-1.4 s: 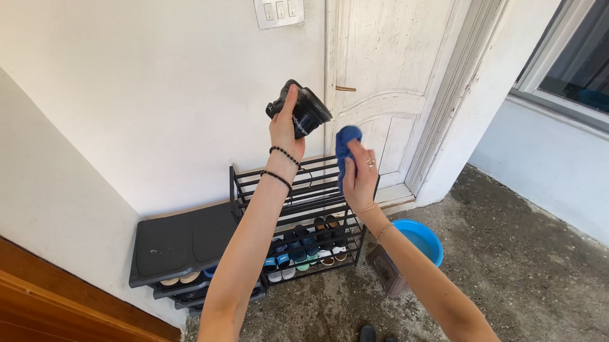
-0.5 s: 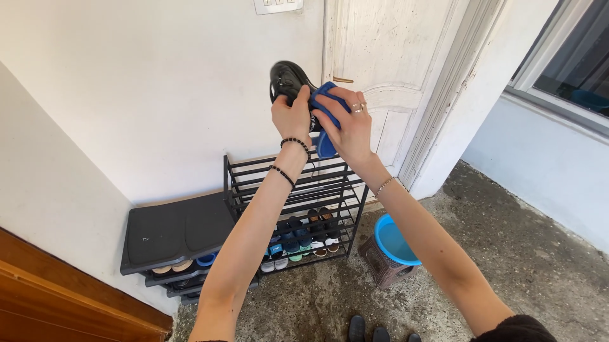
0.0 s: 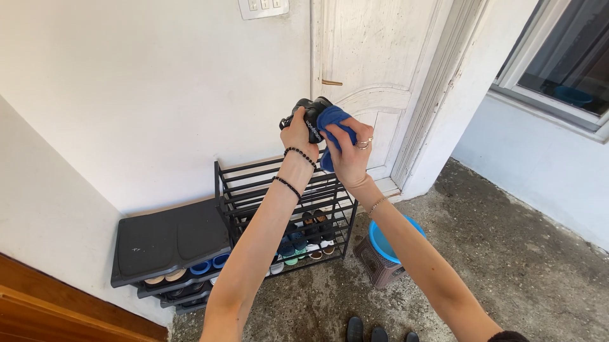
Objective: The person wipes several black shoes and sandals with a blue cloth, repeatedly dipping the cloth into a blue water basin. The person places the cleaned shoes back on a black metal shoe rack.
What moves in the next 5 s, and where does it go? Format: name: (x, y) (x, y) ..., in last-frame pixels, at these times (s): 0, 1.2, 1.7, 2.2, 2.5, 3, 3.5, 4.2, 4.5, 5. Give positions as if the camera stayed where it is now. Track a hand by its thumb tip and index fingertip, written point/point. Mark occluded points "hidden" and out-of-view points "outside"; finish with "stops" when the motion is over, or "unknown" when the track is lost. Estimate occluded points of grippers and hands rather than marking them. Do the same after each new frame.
black leather shoe: (308, 114) (292, 103) (302, 103) (300, 97) (299, 94) (303, 107) (298, 113) (331, 123) (333, 127) (356, 101)
blue cloth: (333, 128) (311, 138) (327, 109) (316, 148) (323, 158) (361, 158) (332, 159) (343, 105) (355, 119) (390, 101)
left hand: (303, 109)/(306, 116) (273, 106)/(308, 93) (284, 102)/(310, 92) (294, 80)/(294, 101) (310, 88)/(306, 107) (295, 93)/(291, 108) (321, 111)/(308, 116) (334, 156)/(336, 153) (331, 166)/(318, 169) (325, 99)/(331, 106)
right hand: (324, 131)/(328, 126) (315, 106)/(312, 92) (338, 55)/(337, 58) (329, 125)/(318, 136) (331, 139)/(327, 151) (373, 130)/(372, 120) (333, 144)/(333, 132) (342, 97)/(340, 77) (338, 88)/(357, 82) (393, 75)/(409, 71)

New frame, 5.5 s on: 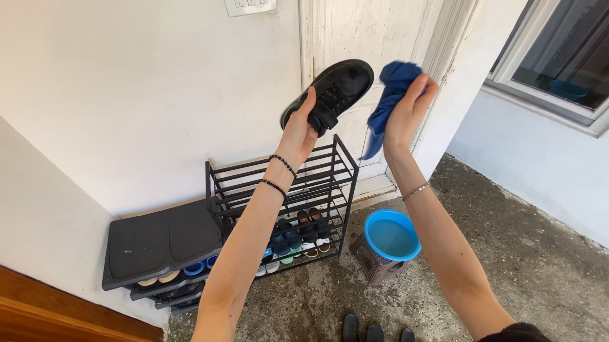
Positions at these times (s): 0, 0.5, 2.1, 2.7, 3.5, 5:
black leather shoe: (330, 95) (311, 109) (297, 124) (288, 123) (284, 111) (293, 114)
blue cloth: (390, 100) (343, 101) (323, 109) (316, 114) (324, 128) (330, 130)
left hand: (318, 85)/(330, 92) (339, 116)/(329, 137) (334, 140)/(326, 150) (321, 134)/(319, 145) (318, 141)/(315, 138) (322, 135)/(317, 137)
right hand: (422, 77)/(415, 77) (357, 74)/(353, 81) (320, 114)/(309, 110) (313, 113)/(303, 103) (314, 116)/(305, 110) (312, 111)/(312, 98)

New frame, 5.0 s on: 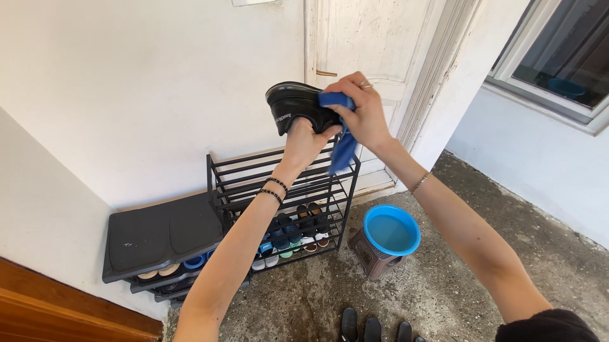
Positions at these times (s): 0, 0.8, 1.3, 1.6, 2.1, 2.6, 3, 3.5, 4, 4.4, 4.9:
black leather shoe: (303, 106) (296, 117) (294, 120) (288, 109) (288, 117) (281, 123) (290, 120) (291, 117) (290, 122) (303, 134) (322, 130)
blue cloth: (342, 123) (337, 132) (324, 127) (347, 121) (342, 132) (317, 135) (338, 138) (345, 130) (369, 117) (341, 136) (378, 108)
left hand: (332, 128)/(326, 131) (326, 138)/(321, 138) (330, 140)/(323, 143) (314, 127)/(307, 137) (311, 136)/(307, 134) (310, 139)/(308, 143) (316, 136)/(315, 138) (309, 122)/(306, 122) (295, 120)/(292, 122) (305, 122)/(292, 127) (306, 127)/(308, 130)
right hand: (324, 104)/(325, 90) (323, 112)/(316, 102) (303, 109)/(297, 101) (329, 112)/(325, 104) (323, 116)/(317, 108) (294, 115)/(283, 107) (315, 115)/(307, 107) (340, 114)/(332, 106) (353, 99)/(357, 85) (332, 104)/(325, 111) (426, 67)/(388, 94)

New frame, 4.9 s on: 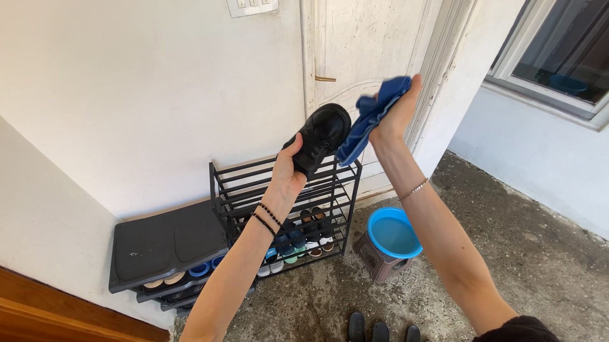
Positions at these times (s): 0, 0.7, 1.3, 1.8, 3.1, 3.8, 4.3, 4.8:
black leather shoe: (319, 138) (320, 143) (305, 135) (320, 147) (301, 140) (300, 141) (295, 144) (300, 141)
blue cloth: (371, 116) (364, 126) (348, 193) (344, 134) (334, 135) (343, 134) (335, 133) (337, 133)
left hand: (303, 136)/(305, 138) (310, 137)/(311, 137) (289, 133)/(292, 131) (316, 141)/(318, 141) (324, 128)/(327, 145) (323, 130)/(327, 144) (323, 135)/(331, 140) (325, 133)/(331, 136)
right hand: (416, 74)/(380, 102) (395, 96)/(385, 120) (344, 186)/(348, 176) (348, 106)/(344, 106) (350, 90)/(341, 91) (353, 91)/(352, 107) (350, 96)/(347, 99) (358, 99)/(355, 100)

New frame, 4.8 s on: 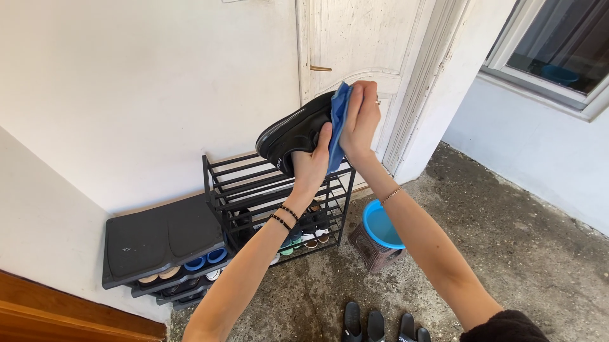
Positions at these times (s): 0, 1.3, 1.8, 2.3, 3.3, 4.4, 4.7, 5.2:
black leather shoe: (299, 132) (309, 105) (312, 104) (307, 120) (321, 124) (302, 140) (302, 143) (306, 143)
blue cloth: (337, 123) (333, 107) (345, 150) (342, 142) (322, 159) (333, 143) (342, 114) (337, 113)
left hand: (324, 124)/(330, 127) (288, 111)/(300, 102) (287, 106)/(299, 99) (294, 106)/(310, 104) (306, 108)/(326, 114) (318, 116)/(326, 131) (320, 126)/(330, 130) (329, 128)/(341, 135)
right hand: (359, 89)/(355, 89) (330, 94)/(332, 76) (337, 123)/(345, 116) (336, 114)/(342, 108) (330, 121)/(326, 112) (326, 92)/(331, 108) (351, 69)/(347, 81) (336, 88)/(337, 112)

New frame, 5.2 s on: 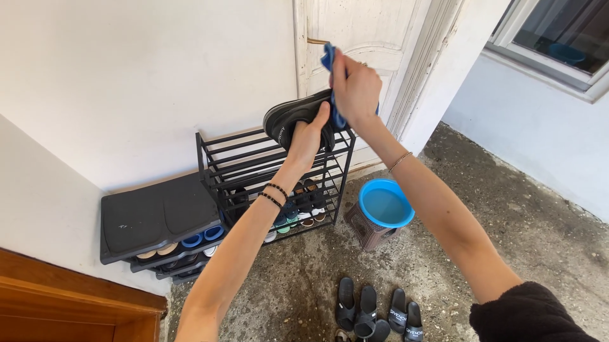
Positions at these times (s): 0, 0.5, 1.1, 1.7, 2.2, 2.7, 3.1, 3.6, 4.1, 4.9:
black leather shoe: (303, 118) (298, 131) (312, 148) (326, 178) (294, 209) (269, 217) (262, 211) (258, 200) (258, 202) (270, 195)
blue cloth: (335, 85) (321, 105) (378, 151) (367, 193) (330, 232) (295, 248) (281, 240) (273, 226) (275, 227) (342, 210)
left hand: (326, 102)/(339, 110) (321, 108)/(321, 109) (327, 158)/(308, 141) (316, 173)/(302, 175) (305, 227)/(296, 235) (280, 237)/(268, 239) (272, 230)/(262, 229) (266, 217)/(257, 213) (259, 227)/(256, 223) (333, 210)/(331, 213)
right hand: (335, 58)/(335, 85) (330, 95)/(329, 93) (340, 133)/(339, 128) (340, 187)/(345, 185) (309, 224)/(316, 224) (279, 235)/(286, 240) (266, 228)/(274, 232) (264, 213)/(272, 215) (269, 216)/(270, 216) (349, 205)/(352, 205)

